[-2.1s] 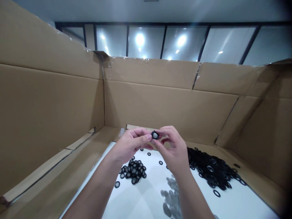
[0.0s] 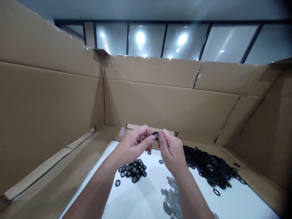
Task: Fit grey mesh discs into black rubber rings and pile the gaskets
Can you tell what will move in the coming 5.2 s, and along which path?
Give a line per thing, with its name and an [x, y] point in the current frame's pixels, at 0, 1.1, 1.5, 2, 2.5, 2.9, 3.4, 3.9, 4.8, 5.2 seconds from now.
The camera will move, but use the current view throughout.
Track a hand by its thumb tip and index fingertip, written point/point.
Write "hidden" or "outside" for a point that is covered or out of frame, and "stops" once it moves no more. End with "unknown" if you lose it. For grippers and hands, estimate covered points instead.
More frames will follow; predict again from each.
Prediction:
black rubber ring with grey mesh disc: [156, 136] [151, 134] [153, 139] [157, 177] [156, 189] stops
left hand: [155, 136]/[151, 143] [154, 133]/[152, 136] [155, 140]/[151, 143] [160, 176]/[154, 179] [153, 181]/[151, 196] [154, 186]/[154, 193] [156, 189]/[156, 190] [157, 193]/[157, 191] [156, 188]/[159, 188] [157, 189]/[155, 196]
right hand: [160, 134]/[162, 147] [154, 139]/[153, 131] [154, 143]/[149, 136] [155, 179]/[157, 174] [155, 194]/[157, 191] [157, 192]/[153, 182] [155, 193]/[152, 180] [158, 193]/[153, 178] [158, 192]/[155, 174] [159, 192]/[155, 181]

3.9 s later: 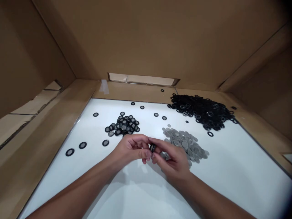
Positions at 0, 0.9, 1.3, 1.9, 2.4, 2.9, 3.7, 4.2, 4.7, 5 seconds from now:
black rubber ring with grey mesh disc: [152, 148] [153, 147] [154, 147] [158, 150] [153, 141] [152, 142] [153, 142] [154, 143] [157, 146] [157, 150]
left hand: [153, 154]/[152, 150] [152, 150]/[155, 148] [152, 149]/[150, 155] [155, 153]/[157, 158] [151, 143]/[151, 155] [150, 138]/[150, 147] [155, 147]/[156, 140] [154, 146]/[155, 141] [154, 146]/[157, 148] [155, 148]/[159, 151]
right hand: [154, 152]/[148, 140] [154, 152]/[151, 136] [155, 150]/[149, 141] [157, 149]/[153, 146] [155, 145]/[151, 136] [155, 146]/[151, 136] [158, 145]/[150, 135] [158, 145]/[154, 143] [158, 146]/[157, 148] [159, 149]/[157, 152]

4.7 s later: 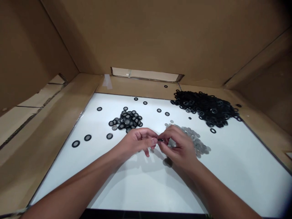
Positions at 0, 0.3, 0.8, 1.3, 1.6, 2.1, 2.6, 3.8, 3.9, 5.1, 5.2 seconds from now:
black rubber ring with grey mesh disc: [160, 140] [160, 144] [159, 139] [159, 136] [159, 136] [156, 134] [153, 135] [156, 133] [156, 133] [159, 133] [159, 134]
left hand: [158, 140]/[160, 141] [158, 141]/[162, 145] [156, 135]/[157, 145] [157, 138]/[156, 141] [157, 137]/[156, 139] [155, 134]/[155, 139] [155, 133]/[155, 136] [154, 132]/[154, 134] [154, 133]/[154, 135] [157, 137]/[155, 140] [158, 138]/[156, 142]
right hand: [161, 140]/[160, 142] [162, 143]/[160, 145] [159, 139]/[163, 143] [162, 130]/[164, 140] [160, 130]/[168, 142] [162, 130]/[162, 139] [158, 141]/[160, 141] [161, 134]/[163, 138] [160, 133]/[161, 137] [161, 129]/[162, 136] [161, 128]/[163, 136]

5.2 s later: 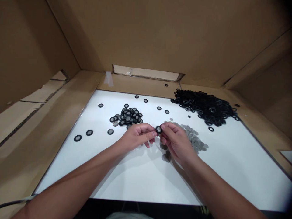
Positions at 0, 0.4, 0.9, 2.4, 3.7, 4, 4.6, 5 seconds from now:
black rubber ring with grey mesh disc: [159, 130] [157, 130] [154, 129] [156, 129] [154, 133] [155, 135] [154, 133] [153, 131]
left hand: [158, 134]/[155, 137] [156, 131]/[155, 135] [155, 130]/[152, 131] [156, 132]/[155, 130] [156, 133]/[152, 137] [156, 135]/[152, 138] [156, 133]/[151, 137] [156, 131]/[151, 135]
right hand: [161, 124]/[162, 132] [159, 126]/[162, 134] [157, 127]/[160, 135] [159, 126]/[161, 134] [153, 137]/[152, 133] [158, 137]/[149, 132] [153, 138]/[151, 131] [152, 136]/[149, 129]

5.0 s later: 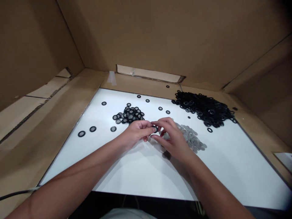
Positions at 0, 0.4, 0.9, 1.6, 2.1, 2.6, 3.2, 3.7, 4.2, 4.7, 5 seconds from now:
black rubber ring with grey mesh disc: [156, 129] [156, 128] [154, 128] [154, 127] [151, 127] [150, 126] [152, 126] [152, 128] stops
left hand: [158, 129]/[153, 133] [158, 129]/[153, 133] [158, 128]/[151, 131] [159, 127]/[148, 130] [156, 127]/[147, 130] [156, 127]/[148, 129] [155, 128]/[153, 126] [156, 129]/[152, 125] [157, 128]/[156, 128] [158, 128]/[156, 127] [158, 129]/[155, 126]
right hand: [154, 134]/[152, 127] [153, 134]/[151, 126] [153, 130]/[154, 127] [153, 129]/[152, 128] [151, 130]/[152, 126] [150, 130]/[149, 123] [151, 130]/[149, 126] [152, 131]/[150, 127] [153, 129]/[153, 128] [153, 130]/[151, 126] [152, 132]/[150, 126]

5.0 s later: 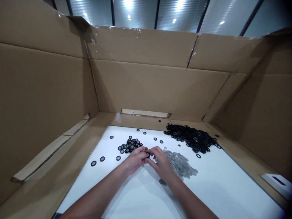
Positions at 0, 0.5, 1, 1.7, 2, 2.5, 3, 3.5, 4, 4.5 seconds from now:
black rubber ring with grey mesh disc: [148, 155] [147, 155] [147, 156] [148, 156] [148, 155] [148, 156] [150, 154] [151, 154] [151, 154] [139, 145]
left hand: [151, 154]/[149, 152] [152, 155]/[150, 153] [151, 155]/[150, 152] [151, 155]/[150, 153] [151, 154]/[151, 152] [151, 155]/[151, 153] [152, 155]/[148, 153] [152, 154]/[149, 155] [152, 153]/[150, 156] [140, 146]/[138, 147]
right hand: [148, 158]/[146, 153] [148, 158]/[148, 154] [147, 159]/[147, 152] [148, 158]/[148, 154] [147, 158]/[147, 152] [148, 158]/[147, 154] [152, 153]/[150, 152] [153, 151]/[152, 154] [153, 151]/[153, 154] [185, 143]/[184, 144]

